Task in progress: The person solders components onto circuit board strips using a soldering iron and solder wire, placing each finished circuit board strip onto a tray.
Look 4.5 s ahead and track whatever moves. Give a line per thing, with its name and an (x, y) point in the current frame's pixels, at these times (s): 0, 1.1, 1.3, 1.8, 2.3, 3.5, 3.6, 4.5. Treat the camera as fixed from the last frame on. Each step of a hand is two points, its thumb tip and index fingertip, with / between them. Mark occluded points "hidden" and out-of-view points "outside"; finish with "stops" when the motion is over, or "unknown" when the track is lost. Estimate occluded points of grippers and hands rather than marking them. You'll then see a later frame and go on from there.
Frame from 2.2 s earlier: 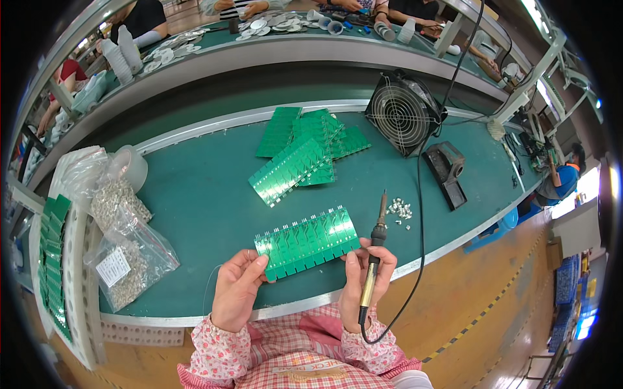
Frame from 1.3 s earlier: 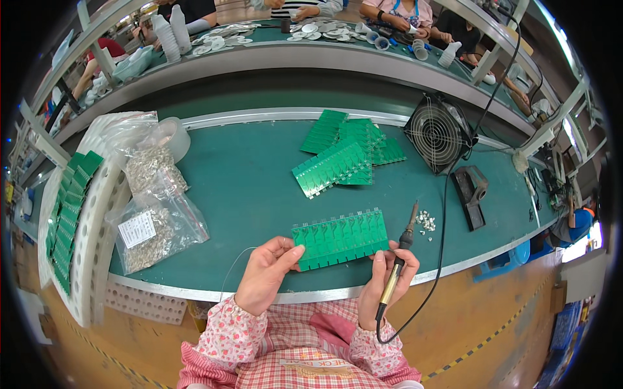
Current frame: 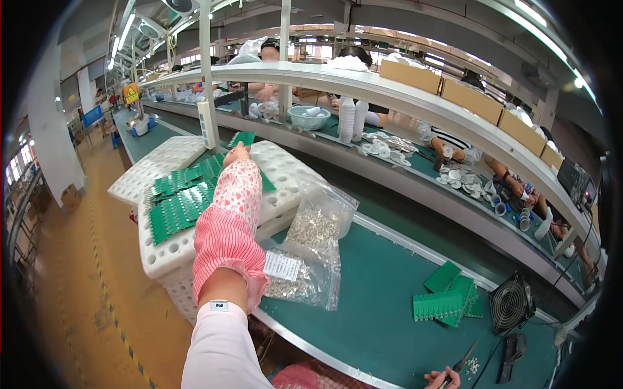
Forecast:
green circuit board strip: (242, 139) (264, 181) (264, 181) (264, 181) (264, 181) (264, 181) (264, 181) hidden
green circuit board strip: (437, 305) (437, 305) (437, 305) (428, 323) (399, 339) (404, 355) (404, 355) (407, 350)
soldering iron: (455, 371) (443, 380) (443, 380) (443, 380) (418, 367) (418, 365) (417, 365) (436, 361)
solder wire: hidden hidden hidden (394, 290) (362, 313) (366, 319) (367, 316) (376, 300)
left hand: (241, 142)/(242, 146) (267, 106)/(280, 109) (420, 269)/(425, 255) (408, 324)/(438, 307) (390, 341)/(404, 316) (390, 349)/(387, 348) (391, 347)/(388, 346) (395, 327)/(387, 326)
right hand: (445, 375)/(450, 371) (435, 378)/(442, 374) (437, 376)/(444, 374) (433, 376)/(441, 375) (398, 371)/(417, 359) (402, 370)/(417, 357) (402, 370)/(417, 357) (436, 356)/(436, 358)

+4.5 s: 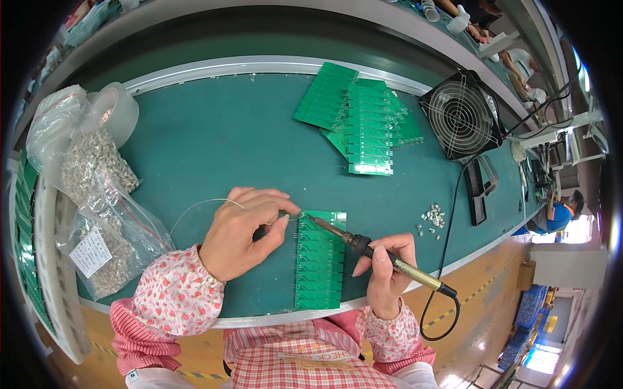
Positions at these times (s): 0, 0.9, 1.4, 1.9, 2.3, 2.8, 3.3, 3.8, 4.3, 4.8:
left hand: (280, 223)/(264, 232) (285, 222)/(275, 229) (285, 222)/(276, 227) (285, 220)/(276, 226) (285, 217)/(284, 220) (283, 221)/(275, 227) (287, 226)/(273, 233) (288, 230)/(272, 237) (290, 230)/(274, 236) (291, 229)/(276, 234)

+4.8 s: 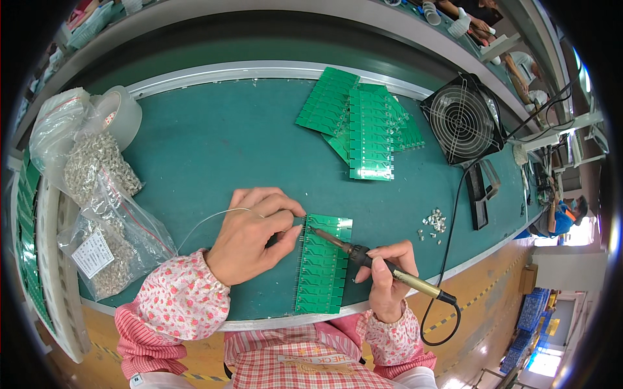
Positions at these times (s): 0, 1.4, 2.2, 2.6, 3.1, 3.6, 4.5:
soldering iron: (378, 264) (377, 274) (377, 274) (379, 271) (376, 271) (384, 276) (377, 274)
solder wire: (231, 209) (230, 217) (229, 218) (231, 217) (232, 217) (226, 213) (232, 222)
right hand: (377, 259)/(377, 254) (376, 267)/(374, 264) (373, 268)/(373, 265) (377, 264)/(375, 260) (375, 265)/(374, 261) (384, 271)/(381, 264) (377, 269)/(375, 264)

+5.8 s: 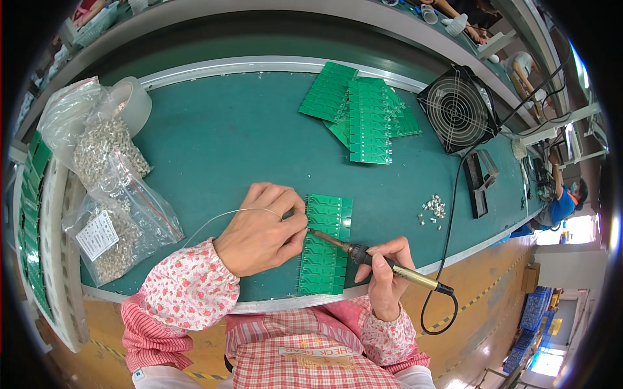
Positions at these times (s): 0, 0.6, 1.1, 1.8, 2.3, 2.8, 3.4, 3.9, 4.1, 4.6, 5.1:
soldering iron: (378, 262) (378, 259) (378, 259) (343, 282) (341, 275) (388, 263) (376, 258) stops
solder wire: (239, 210) (240, 206) (241, 210) (249, 292) (196, 256) (233, 192) (231, 202) (231, 204) stops
left hand: (298, 235)/(294, 229) (296, 233)/(293, 226) (297, 234)/(295, 227) (306, 297)/(305, 289) (250, 256)/(239, 267) (281, 219)/(258, 227) (287, 229)/(259, 236) (288, 230)/(263, 238) (289, 229)/(263, 238) (288, 229)/(268, 236) (290, 229)/(270, 237)
right hand: (377, 253)/(376, 254) (378, 252)/(375, 249) (376, 253)/(374, 250) (330, 287)/(330, 279) (314, 291)/(331, 274) (371, 260)/(378, 252) (375, 248)/(377, 248) (373, 251)/(377, 249) (373, 252)/(377, 251) (374, 247)/(377, 247) (374, 247)/(376, 248)

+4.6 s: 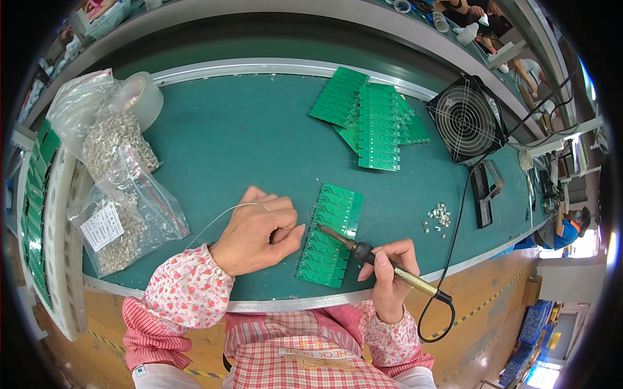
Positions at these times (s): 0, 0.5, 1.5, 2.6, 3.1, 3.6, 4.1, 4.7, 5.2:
soldering iron: (382, 264) (381, 262) (381, 273) (382, 271) (380, 270) (378, 271) (384, 276) (379, 281) (377, 280)
left hand: (294, 231)/(274, 237) (296, 231)/(276, 237) (294, 242)/(269, 246) (296, 239)/(274, 244) (300, 238)/(281, 244) (302, 236)/(286, 239) (286, 240)/(276, 243) (291, 249)/(280, 252) (293, 249)/(279, 252)
right hand: (378, 253)/(381, 253) (378, 252)/(380, 254) (383, 262)/(381, 263) (384, 263)/(383, 262) (380, 260)/(379, 261) (376, 260)/(377, 262) (383, 268)/(385, 266) (375, 272)/(379, 271) (375, 273)/(379, 271)

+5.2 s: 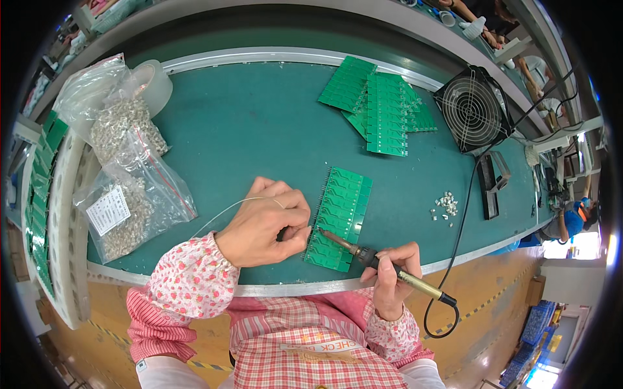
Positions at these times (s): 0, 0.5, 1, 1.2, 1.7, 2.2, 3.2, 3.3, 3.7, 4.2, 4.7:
solder wire: (249, 198) (250, 200) (250, 197) (251, 198) (252, 200) (245, 218) (249, 215) stops
left hand: (301, 233)/(287, 235) (305, 234)/(288, 235) (302, 232)/(286, 233) (304, 233)/(290, 233) (307, 232)/(291, 234) (298, 248)/(288, 249) (302, 244)/(292, 245) stops
right hand: (383, 258)/(387, 256) (379, 262)/(384, 261) (382, 262)/(389, 258) (378, 261)/(386, 256) (376, 259)/(383, 256) (383, 269)/(388, 266) (372, 266)/(378, 267) (372, 267)/(379, 267) (373, 266)/(379, 266) (381, 264)/(384, 264) (373, 265)/(379, 263)

